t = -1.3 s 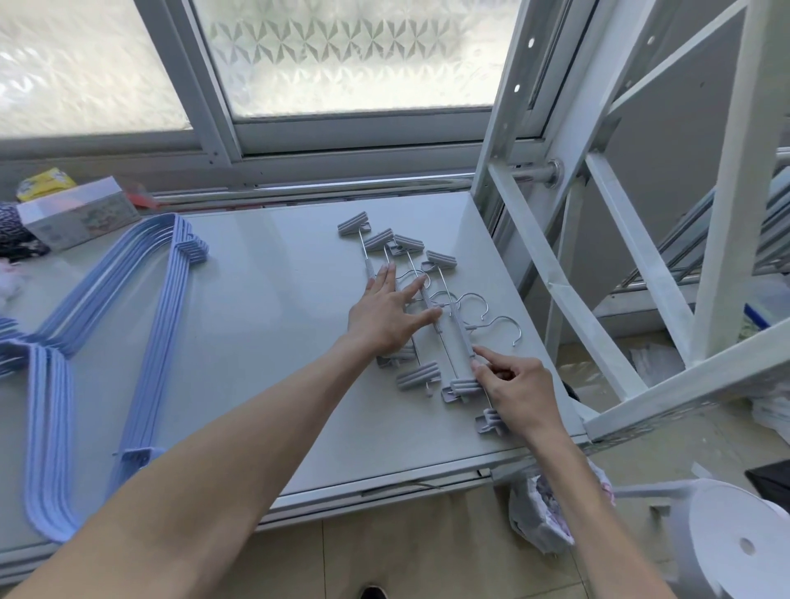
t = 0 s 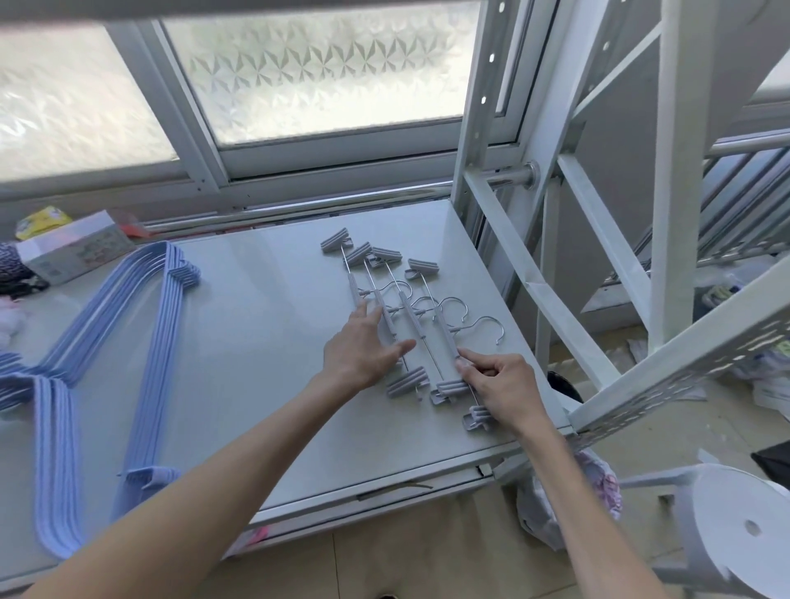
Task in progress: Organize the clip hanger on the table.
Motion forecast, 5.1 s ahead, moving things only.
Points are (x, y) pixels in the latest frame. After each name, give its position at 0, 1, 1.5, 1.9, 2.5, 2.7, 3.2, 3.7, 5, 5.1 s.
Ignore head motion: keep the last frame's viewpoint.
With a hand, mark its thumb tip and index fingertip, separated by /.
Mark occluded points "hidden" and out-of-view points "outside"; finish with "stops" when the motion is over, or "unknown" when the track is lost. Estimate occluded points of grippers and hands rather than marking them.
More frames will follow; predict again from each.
bunch of grey clip hangers: (416, 327) (417, 317) (423, 313) (426, 308) (435, 305) (433, 303) (434, 302) (434, 303) (414, 306) (414, 306)
stack of blue plastic hangers: (101, 377) (101, 377) (101, 377) (101, 377) (101, 377) (101, 377) (101, 377) (101, 377) (71, 386) (50, 394)
left hand: (411, 336)/(379, 297) (428, 330)/(406, 281) (427, 328)/(404, 284) (427, 323)/(407, 281) (436, 315)/(414, 277) (435, 314)/(415, 277) (435, 313)/(415, 276) (436, 313)/(415, 276) (121, 379)/(176, 392) (120, 380)/(175, 398)
right hand: (459, 362)/(459, 350) (447, 354)/(452, 332) (424, 365)/(456, 328) (431, 358)/(457, 323) (447, 350)/(463, 319) (448, 349)/(465, 317) (457, 350)/(470, 317) (460, 349)/(478, 319) (146, 415)/(147, 432) (139, 407)/(118, 446)

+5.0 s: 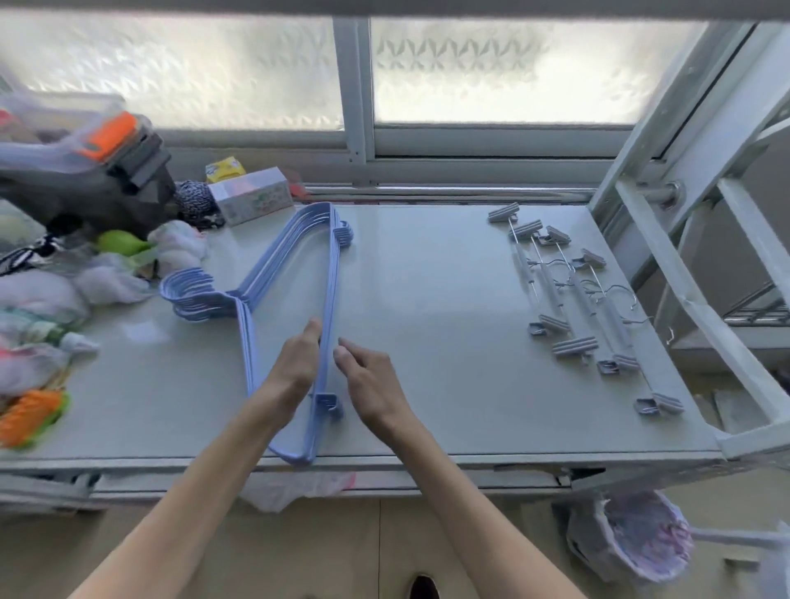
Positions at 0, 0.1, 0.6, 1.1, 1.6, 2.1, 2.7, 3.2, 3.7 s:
bunch of grey clip hangers: (578, 303) (578, 303) (578, 303) (578, 303) (578, 303) (578, 303) (581, 299) (571, 296) (558, 296)
stack of blue plastic hangers: (281, 311) (279, 313) (276, 315) (284, 311) (313, 299) (321, 297) stops
left hand: (317, 315)/(342, 337) (317, 315)/(353, 341) (214, 339)/(232, 340) (237, 321)/(268, 318) (271, 305)/(296, 305) (272, 310)/(292, 310) (289, 316)/(308, 308) (291, 319)/(313, 315) (290, 320)/(312, 314)
right hand: (340, 349)/(332, 364) (334, 341)/(320, 370) (320, 346)/(325, 376) (330, 343)/(335, 366) (363, 326)/(362, 357) (510, 342)/(495, 326) (603, 345)/(616, 336) (591, 352)/(581, 353) (578, 354)/(569, 356)

